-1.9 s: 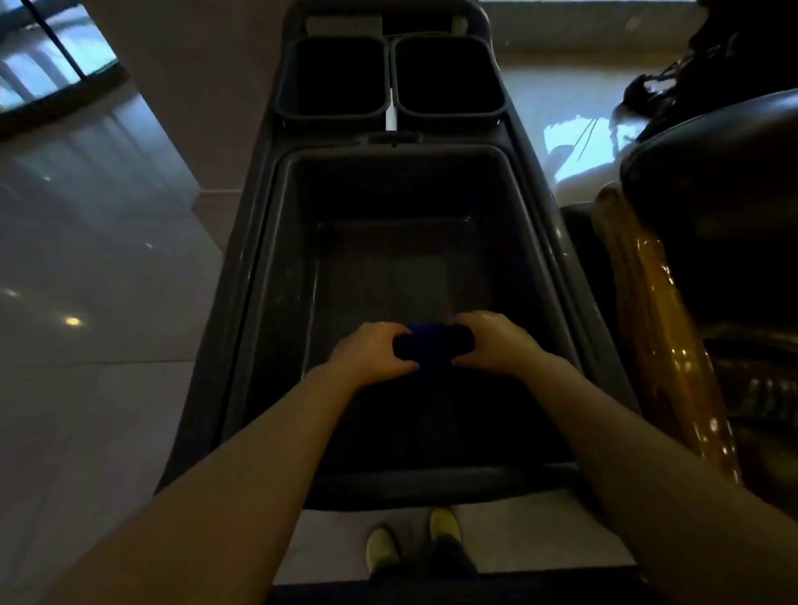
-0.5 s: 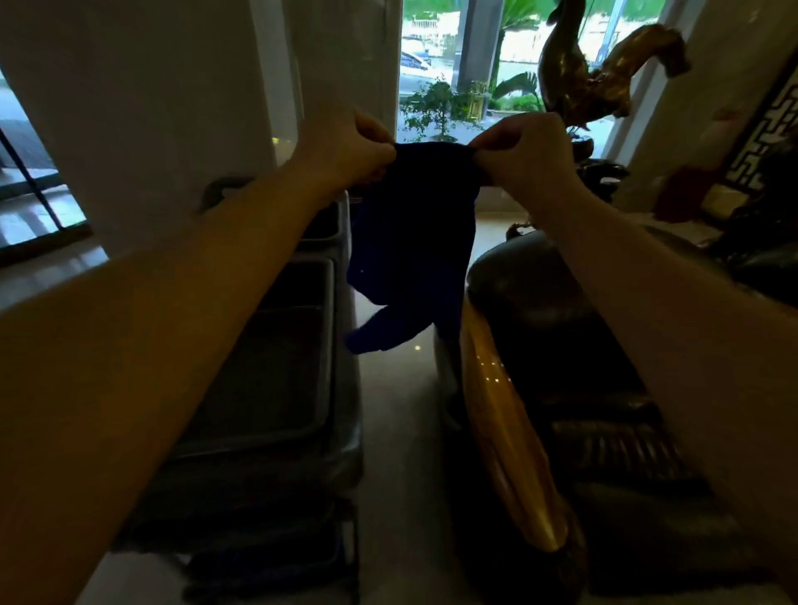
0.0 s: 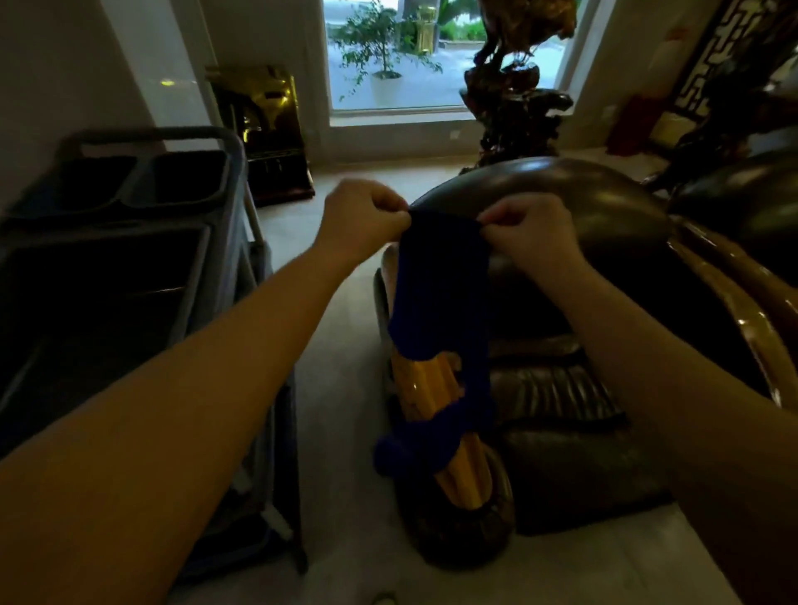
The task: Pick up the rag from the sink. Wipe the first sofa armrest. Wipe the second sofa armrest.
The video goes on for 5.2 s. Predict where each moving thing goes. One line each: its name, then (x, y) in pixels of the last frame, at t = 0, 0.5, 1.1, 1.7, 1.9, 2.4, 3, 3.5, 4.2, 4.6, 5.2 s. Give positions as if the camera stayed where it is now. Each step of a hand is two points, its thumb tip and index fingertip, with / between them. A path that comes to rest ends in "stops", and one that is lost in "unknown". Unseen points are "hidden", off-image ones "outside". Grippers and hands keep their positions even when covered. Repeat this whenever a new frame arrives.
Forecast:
dark blue rag: (440, 318) (452, 325) (437, 388) (436, 378) (431, 360) (409, 304) (407, 294) (406, 306) (426, 266) (514, 241) outside
left hand: (403, 226)/(412, 218) (428, 297)/(434, 295) (420, 370)/(422, 368) (433, 382)/(421, 365) (427, 363)/(417, 346) (405, 304)/(398, 289) (405, 295)/(400, 281) (395, 306)/(394, 302) (413, 251)/(415, 248) (510, 208)/(513, 204) outside
right hand: (480, 238)/(472, 227) (475, 283)/(472, 278) (450, 371)/(446, 367) (440, 376)/(448, 356) (433, 357)/(442, 338) (410, 302)/(419, 286) (408, 295)/(413, 278) (417, 304)/(414, 297) (441, 250)/(438, 250) (547, 211)/(545, 209) outside

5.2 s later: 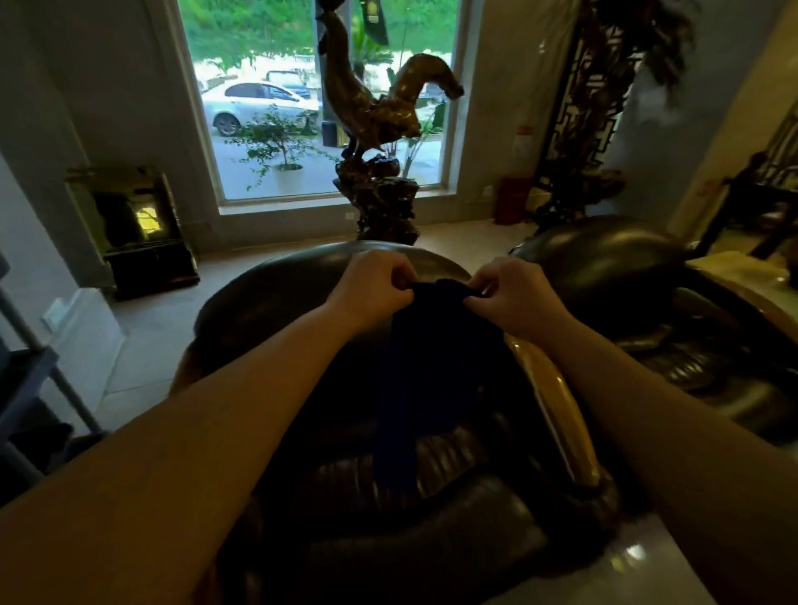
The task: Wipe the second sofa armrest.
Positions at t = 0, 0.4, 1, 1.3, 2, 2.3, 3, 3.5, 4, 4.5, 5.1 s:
dark blue rag: (434, 362) (592, 352) (673, 356) (693, 390) (590, 460) (586, 466) (562, 430) (538, 382) (514, 345) (499, 329) (499, 325)
left hand: (416, 293)/(425, 283) (570, 294)/(576, 288) (657, 336)/(657, 331) (668, 364)/(672, 358) (574, 429)/(576, 423) (579, 471)/(573, 461) (558, 431)/(547, 412) (538, 385)/(526, 368) (513, 344)/(504, 330) (496, 322)/(486, 311) (495, 325)/(494, 321)
right hand: (472, 299)/(473, 296) (624, 292)/(625, 291) (694, 330)/(693, 327) (699, 362)/(698, 357) (596, 432)/(591, 424) (592, 450)/(585, 445) (563, 418)/(560, 403) (540, 376)/(536, 364) (513, 338)/(511, 327) (497, 316)/(494, 308) (508, 323)/(503, 316)

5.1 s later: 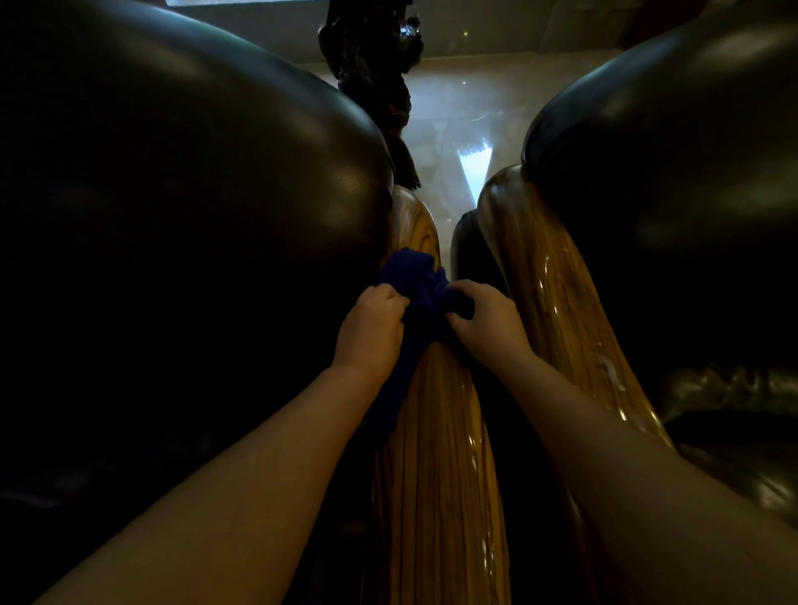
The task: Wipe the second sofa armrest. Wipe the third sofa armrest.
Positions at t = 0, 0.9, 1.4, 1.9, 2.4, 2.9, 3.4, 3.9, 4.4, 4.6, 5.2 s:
dark blue rag: (418, 312) hidden hidden outside (692, 497) (640, 420) (570, 282) (558, 270) (583, 311) (649, 307) hidden

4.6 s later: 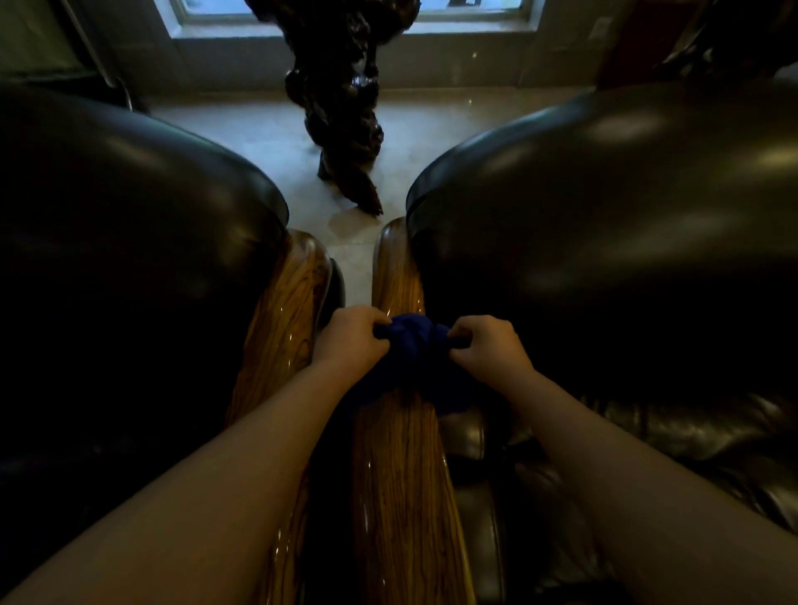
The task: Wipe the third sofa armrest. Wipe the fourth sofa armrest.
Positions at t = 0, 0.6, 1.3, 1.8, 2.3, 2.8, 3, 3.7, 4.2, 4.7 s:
dark blue rag: (418, 355) outside hidden hidden outside outside outside outside outside outside
left hand: (385, 337)/(390, 317) (583, 304)/(662, 255) unknown
right hand: (452, 346)/(444, 333) outside unknown

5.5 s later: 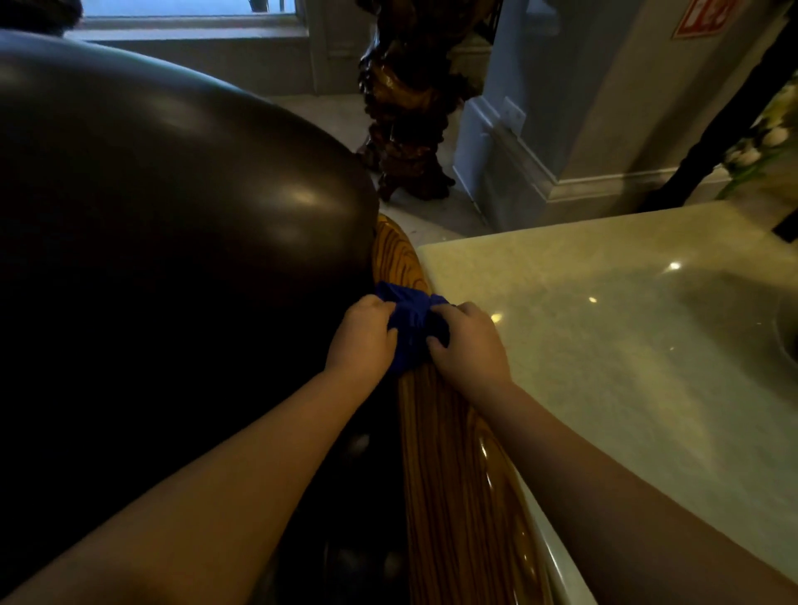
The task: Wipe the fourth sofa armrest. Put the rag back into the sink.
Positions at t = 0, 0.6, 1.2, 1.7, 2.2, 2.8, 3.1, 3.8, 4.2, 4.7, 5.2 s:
dark blue rag: (414, 324) (412, 354) hidden hidden hidden hidden hidden hidden hidden hidden hidden
left hand: (393, 324)/(390, 296) (316, 283)/(323, 267) unknown
right hand: (431, 335)/(434, 302) (484, 326)/(459, 313) unknown

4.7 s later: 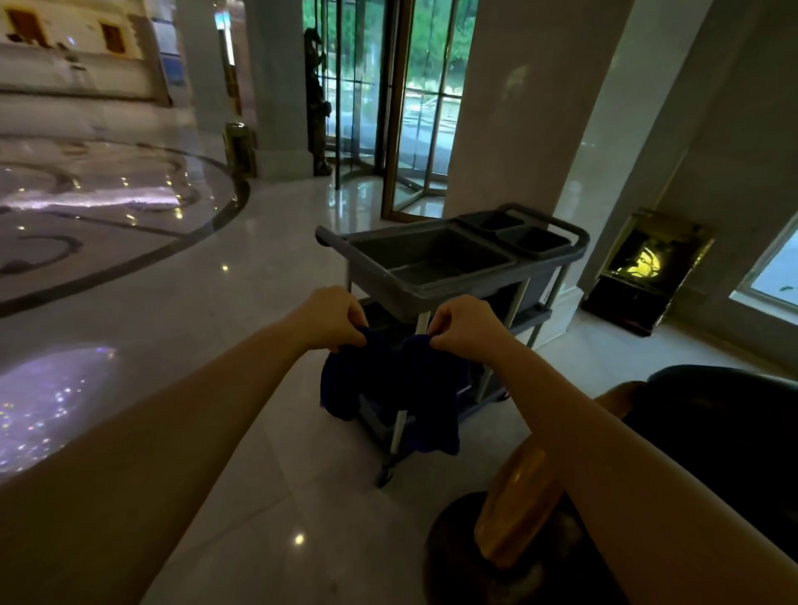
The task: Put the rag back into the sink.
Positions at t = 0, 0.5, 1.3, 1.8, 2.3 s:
dark blue rag: (394, 380) (394, 264) (412, 220) (418, 266) (422, 280)
left hand: (366, 339)/(366, 335) (377, 228)/(379, 226) (405, 200)/(409, 201) (418, 249)/(420, 250) (419, 268)/(423, 267)
right hand: (433, 341)/(429, 340) (418, 235)/(417, 236) (432, 210)/(432, 210) (436, 262)/(435, 260) (438, 280)/(441, 276)

